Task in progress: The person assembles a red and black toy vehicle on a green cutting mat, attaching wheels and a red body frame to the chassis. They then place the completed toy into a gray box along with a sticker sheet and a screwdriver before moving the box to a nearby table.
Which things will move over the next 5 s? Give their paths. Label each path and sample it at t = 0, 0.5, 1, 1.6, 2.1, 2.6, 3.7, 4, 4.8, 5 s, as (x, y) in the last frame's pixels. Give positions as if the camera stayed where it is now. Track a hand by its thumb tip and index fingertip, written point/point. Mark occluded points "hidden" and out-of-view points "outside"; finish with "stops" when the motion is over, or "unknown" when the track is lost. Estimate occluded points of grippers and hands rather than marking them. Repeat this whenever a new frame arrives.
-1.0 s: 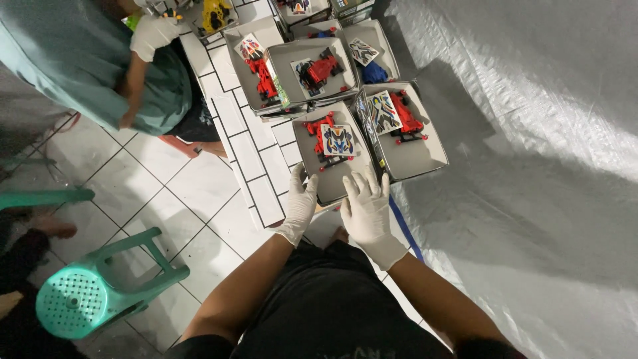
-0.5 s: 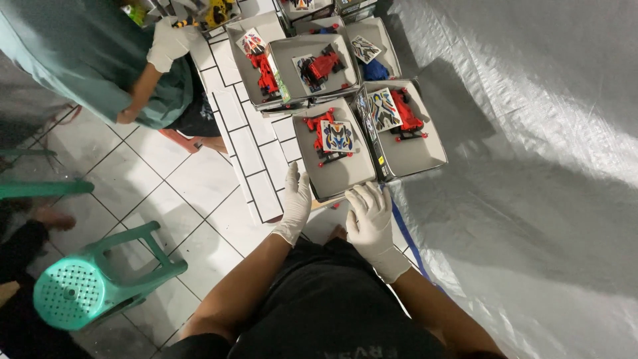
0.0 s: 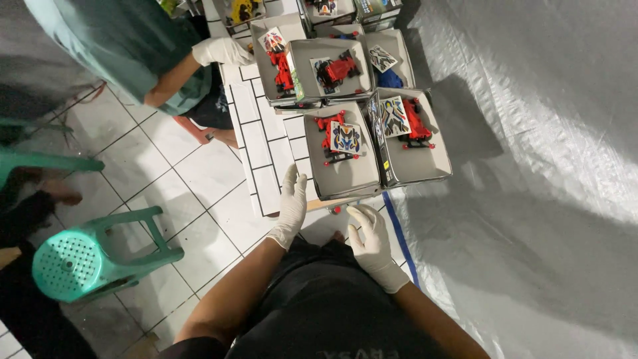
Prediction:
left hand: (303, 174)/(291, 166) (297, 217)/(278, 205) (255, 340)/(242, 319) outside outside outside outside outside outside outside
right hand: (350, 223)/(348, 207) (320, 248)/(319, 233) (292, 302)/(281, 292) outside outside outside outside outside outside outside

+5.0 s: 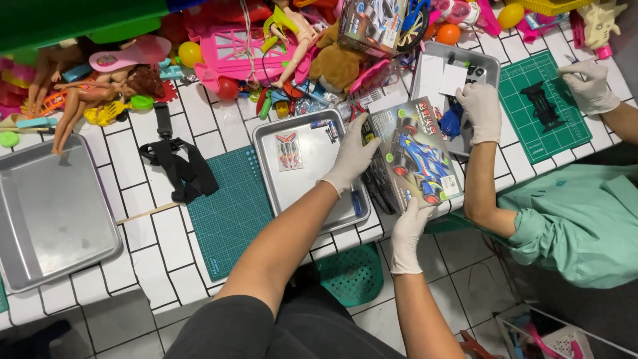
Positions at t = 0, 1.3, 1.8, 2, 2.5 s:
blue race car kit box: (415, 156) (128, 287) outside outside outside
left hand: (381, 142)/(367, 114) (87, 291)/(46, 284) outside outside outside
right hand: (416, 196)/(436, 199) (144, 318)/(159, 277) outside outside outside

